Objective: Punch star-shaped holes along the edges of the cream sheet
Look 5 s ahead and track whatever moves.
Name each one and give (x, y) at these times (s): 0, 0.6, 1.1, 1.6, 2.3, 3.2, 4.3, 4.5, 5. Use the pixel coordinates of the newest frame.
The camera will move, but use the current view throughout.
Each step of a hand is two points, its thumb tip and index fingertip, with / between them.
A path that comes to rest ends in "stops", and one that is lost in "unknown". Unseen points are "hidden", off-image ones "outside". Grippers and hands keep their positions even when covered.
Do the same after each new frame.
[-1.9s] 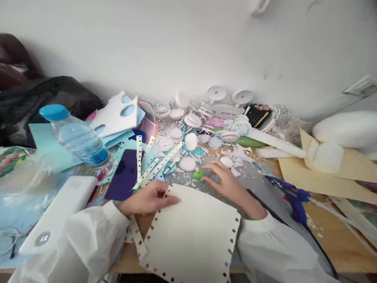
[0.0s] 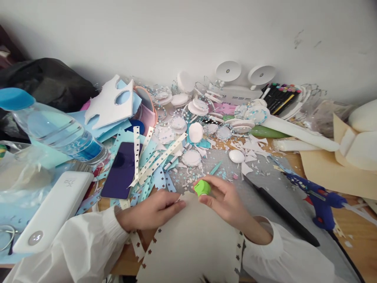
cream sheet with star holes: (193, 240) (188, 246) (190, 251) (189, 253) (186, 263) (188, 249) (193, 242) stops
small green craft punch: (203, 189) (193, 197) (191, 198) (191, 198) (186, 213) (189, 205) stops
teal tweezers: (214, 170) (214, 170) (214, 170) (214, 170) (214, 170) hidden (233, 166) (214, 181) (208, 185)
left hand: (186, 204)/(170, 214) (186, 204)/(174, 214) (185, 204)/(175, 215) (189, 223)/(182, 204) (191, 232)/(175, 216) (186, 213)/(191, 198) (192, 210)/(195, 195) (192, 210)/(195, 198) (192, 211)/(194, 199)
right hand: (198, 196)/(197, 186) (189, 209)/(186, 193) (186, 212)/(185, 193) (187, 208)/(186, 198) (184, 218)/(185, 212) (204, 196)/(200, 187) (223, 170)/(223, 168) (209, 187)/(209, 185) (202, 191)/(199, 190)

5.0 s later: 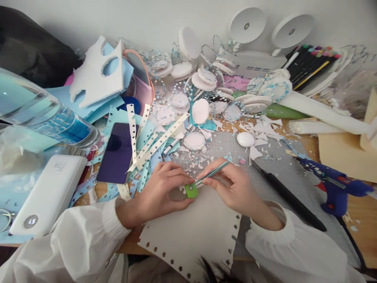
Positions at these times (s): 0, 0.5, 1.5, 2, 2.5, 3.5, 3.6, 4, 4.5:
cream sheet with star holes: (191, 230) (191, 229) (191, 229) (191, 229) (191, 229) (192, 230) (191, 229) (191, 228) (184, 237)
teal tweezers: (213, 172) (214, 174) (211, 169) (216, 167) (212, 172) (222, 158) (227, 152) (227, 154) (221, 151)
left hand: (193, 197)/(196, 185) (193, 198)/(196, 184) (193, 198)/(196, 185) (192, 198)/(195, 184) (193, 198)/(196, 184) (192, 199)/(195, 185) (192, 199)/(196, 184) (193, 206)/(193, 186) (192, 198)/(191, 185)
right hand: (205, 178)/(202, 177) (206, 180)/(203, 181) (202, 171)/(207, 173) (211, 169)/(212, 169) (201, 181)/(201, 179) (213, 161)/(215, 161) (216, 157)/(219, 156) (235, 153)/(223, 144) (189, 196)/(185, 182)

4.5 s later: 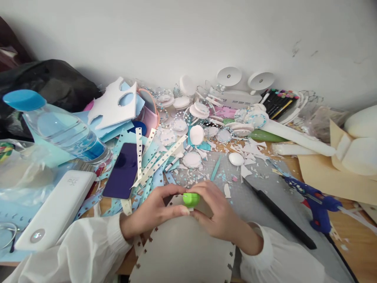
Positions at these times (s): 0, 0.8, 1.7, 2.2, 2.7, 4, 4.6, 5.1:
cream sheet with star holes: (185, 247) (183, 248) (177, 260) (174, 263) (180, 258) (182, 247) stops
small green craft punch: (191, 200) (194, 204) (190, 214) (186, 220) (188, 211) (188, 205) stops
left hand: (192, 209)/(191, 199) (182, 199)/(177, 211) (197, 245)/(183, 207) (192, 242)/(178, 219) (196, 236)/(181, 213) (191, 213)/(190, 201) (191, 214)/(188, 197) (190, 209)/(189, 199)
right hand: (189, 209)/(186, 195) (186, 221)/(189, 206) (185, 226)/(190, 219) (184, 228)/(186, 226) (185, 221)/(189, 218) (194, 211)/(190, 203) (193, 209)/(189, 200) (192, 208)/(190, 202)

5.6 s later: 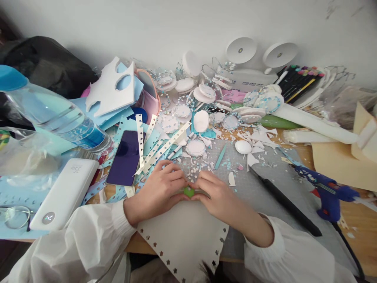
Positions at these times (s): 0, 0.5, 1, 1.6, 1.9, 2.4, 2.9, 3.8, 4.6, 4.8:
cream sheet with star holes: (184, 233) (185, 231) (186, 231) (188, 227) (188, 227) (186, 228) (186, 229) (187, 226) (189, 236) (187, 235)
small green craft punch: (188, 191) (188, 191) (188, 190) (189, 191) (189, 190) (189, 191) (189, 192) (190, 189) (197, 185) (199, 185)
teal tweezers: (220, 156) (217, 164) (218, 158) (229, 156) (240, 163) (211, 180) (214, 177) (228, 162) (221, 161) (221, 161)
left hand: (192, 194)/(187, 190) (190, 196)/(187, 189) (190, 196)/(186, 190) (188, 194)/(186, 189) (188, 194)/(186, 189) (188, 195)/(185, 189) (187, 194)/(184, 190) (187, 195)/(189, 186) (197, 191)/(192, 183) (188, 178)/(186, 186)
right hand: (194, 192)/(195, 196) (227, 164)/(211, 163) (226, 160)/(218, 161) (228, 159)/(229, 157) (225, 168)/(228, 166) (203, 187)/(201, 185) (203, 183)/(205, 185) (234, 160)/(223, 158) (196, 193)/(191, 182) (199, 192)/(193, 180)

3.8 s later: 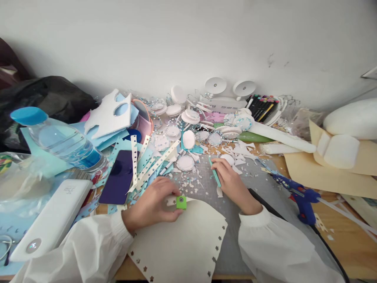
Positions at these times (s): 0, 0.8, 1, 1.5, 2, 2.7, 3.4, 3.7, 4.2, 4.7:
cream sheet with star holes: (179, 241) (181, 250) (178, 249) (177, 247) (177, 247) (182, 266) (182, 265) (181, 263) (183, 245) (181, 243)
small green craft punch: (181, 203) (187, 198) (189, 198) (191, 199) (190, 201) hidden hidden hidden (188, 198) (181, 202)
left hand: (178, 209)/(180, 200) (186, 203)/(183, 197) (178, 191)/(178, 200) (176, 190)/(177, 198) (178, 194)/(181, 199) (214, 201)/(194, 191) (205, 196)/(191, 195) (200, 190)/(189, 195) (177, 196)/(179, 196) (181, 210)/(184, 198)
right hand: (220, 173)/(210, 171) (186, 206)/(181, 195) (190, 205)/(183, 193) (187, 209)/(186, 195) (184, 213)/(185, 198) unknown

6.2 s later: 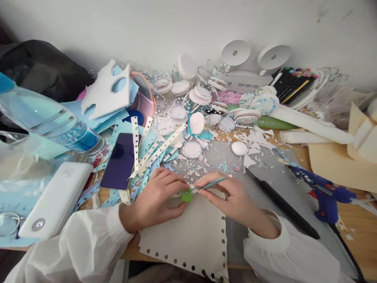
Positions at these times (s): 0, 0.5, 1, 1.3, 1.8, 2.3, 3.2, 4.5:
cream sheet with star holes: (186, 233) (186, 233) (185, 227) (185, 226) (183, 228) (184, 227) (185, 247) (174, 245)
teal tweezers: (211, 184) (213, 185) (211, 180) (209, 179) (211, 178) (226, 162) (214, 164) (214, 164)
left hand: (186, 200)/(192, 191) (189, 202)/(190, 193) (189, 199)/(189, 185) (189, 198)/(190, 185) (189, 198)/(189, 185) (189, 198)/(189, 186) (185, 197)/(186, 180) (178, 194)/(187, 191)
right hand: (202, 191)/(196, 188) (205, 190)/(201, 187) (204, 187)/(200, 183) (201, 185)/(198, 182) (200, 182)/(201, 182) (215, 165)/(218, 164) (186, 206)/(185, 191) (185, 209)/(190, 198)

